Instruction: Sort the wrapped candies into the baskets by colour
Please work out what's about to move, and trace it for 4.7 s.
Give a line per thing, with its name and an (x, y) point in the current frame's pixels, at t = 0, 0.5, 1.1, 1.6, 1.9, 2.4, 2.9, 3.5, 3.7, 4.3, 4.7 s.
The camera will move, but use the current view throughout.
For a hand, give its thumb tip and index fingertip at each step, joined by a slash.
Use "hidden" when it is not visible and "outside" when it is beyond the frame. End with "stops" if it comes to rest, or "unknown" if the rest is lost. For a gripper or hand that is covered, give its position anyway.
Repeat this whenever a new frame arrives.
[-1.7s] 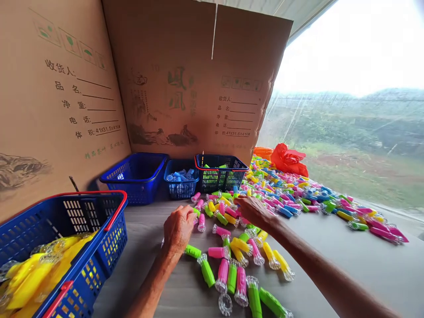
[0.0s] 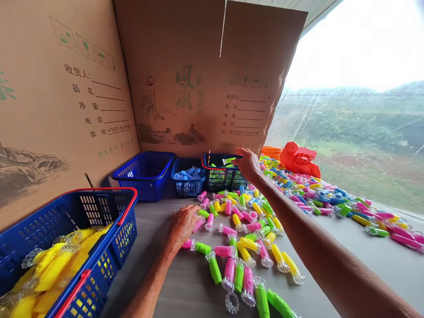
pink wrapped candy: (199, 223) (199, 223) (199, 223) (180, 204) (149, 168) hidden hidden hidden hidden hidden hidden
pink wrapped candy: (209, 221) (209, 221) (209, 221) (197, 228) (186, 204) (168, 167) hidden hidden hidden hidden hidden
pink wrapped candy: (188, 244) (188, 244) (188, 244) (188, 244) (188, 244) (188, 244) (188, 244) (195, 227) (193, 209) hidden hidden
pink wrapped candy: (248, 284) (248, 284) (248, 284) (248, 284) (248, 284) (248, 284) (248, 284) (248, 284) (248, 284) (245, 269) (270, 241)
left hand: (196, 216)/(201, 212) (184, 215)/(190, 212) (182, 220)/(189, 212) (183, 206)/(183, 204) (154, 166)/(159, 168) (169, 193)/(173, 193) (189, 208)/(191, 211) (188, 229)/(188, 224) (187, 209)/(185, 205) (174, 174)/(167, 170) (229, 260)/(225, 267)
right hand: (233, 161)/(232, 156) (205, 213)/(202, 215) (227, 193)/(216, 188) (204, 228)/(199, 228) (208, 228)/(197, 232) (165, 166)/(165, 160) (200, 190)/(199, 191) (282, 274)/(275, 280) (290, 308)/(284, 296) (249, 290)/(240, 276) (278, 247)/(268, 237)

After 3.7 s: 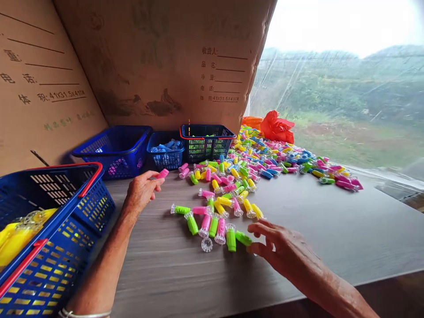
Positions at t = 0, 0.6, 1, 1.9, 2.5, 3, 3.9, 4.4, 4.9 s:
pink wrapped candy: (221, 230) (218, 220) (238, 195) (116, 139) hidden hidden hidden hidden hidden
green wrapped candy: (181, 209) (181, 209) (181, 209) (181, 209) (181, 209) (181, 209) (181, 209) (181, 209) (196, 193)
left hand: (163, 179)/(162, 177) (143, 145)/(135, 142) (204, 216)/(201, 222) (209, 232)/(214, 223) unknown
right hand: (250, 240)/(247, 233) (220, 234)/(213, 226) (243, 198)/(237, 192) (124, 135)/(125, 127) (279, 202)/(274, 201) (274, 204)/(271, 202) (238, 192)/(226, 189) (228, 195)/(221, 195) (220, 206)/(219, 210)

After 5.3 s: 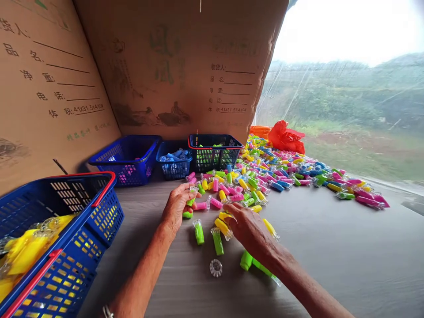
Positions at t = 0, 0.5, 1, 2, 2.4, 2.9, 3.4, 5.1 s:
green wrapped candy: (191, 200) (185, 196) (202, 191) hidden hidden hidden hidden hidden
green wrapped candy: (187, 215) (187, 215) (187, 212) (187, 206) (189, 196) (190, 192) (214, 133) hidden
green wrapped candy: (199, 233) (199, 233) (199, 233) (199, 233) (199, 233) (199, 233) (199, 233) (187, 188)
left hand: (198, 193)/(197, 186) (190, 188)/(192, 186) (202, 186)/(202, 178) (185, 211)/(186, 211) (195, 193)/(195, 198) (194, 190)/(195, 192) (189, 195)/(187, 198) (186, 188)/(192, 191)
right hand: (232, 216)/(221, 210) (220, 206)/(214, 204) (204, 194)/(201, 182) (235, 219)/(228, 221) (228, 213)/(220, 209) (221, 213)/(213, 206) (210, 137)/(211, 135) (222, 250)/(215, 263)

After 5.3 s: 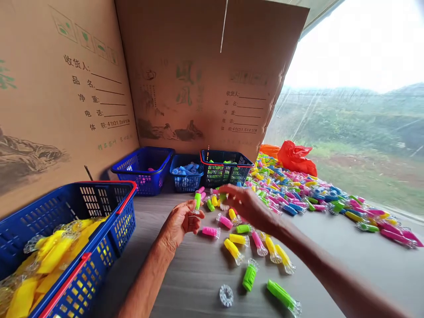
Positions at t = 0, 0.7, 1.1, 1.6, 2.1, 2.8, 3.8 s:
green wrapped candy: (250, 276) (250, 276) (250, 276) (259, 272) (209, 213) (210, 190) hidden
green wrapped candy: (283, 297) (283, 297) (283, 297) (281, 290) (243, 196) hidden hidden
right hand: (225, 199)/(218, 198) (248, 248)/(246, 253) (269, 247)/(262, 250) (287, 293)/(283, 293) (245, 198)/(243, 197) (286, 208)/(281, 205) (284, 260)/(271, 246)

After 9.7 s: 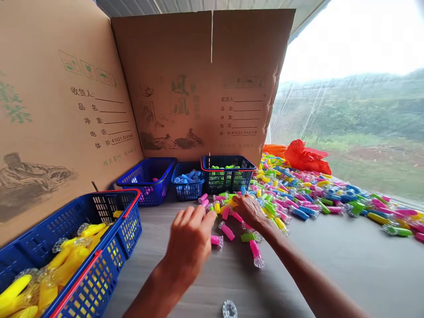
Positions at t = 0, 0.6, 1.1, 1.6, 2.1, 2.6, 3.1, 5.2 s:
yellow wrapped candy: hidden (240, 198) (127, 222) hidden hidden hidden hidden hidden
yellow wrapped candy: hidden hidden hidden hidden (215, 210) (95, 228) hidden hidden
left hand: (201, 223)/(209, 219) (215, 210)/(219, 204) unknown
right hand: (240, 209)/(234, 209) (243, 203)/(238, 197) (130, 232)/(128, 223) (217, 207)/(210, 207) (218, 213)/(213, 209) (109, 218)/(109, 203) (249, 198)/(240, 198) (277, 214)/(273, 219)

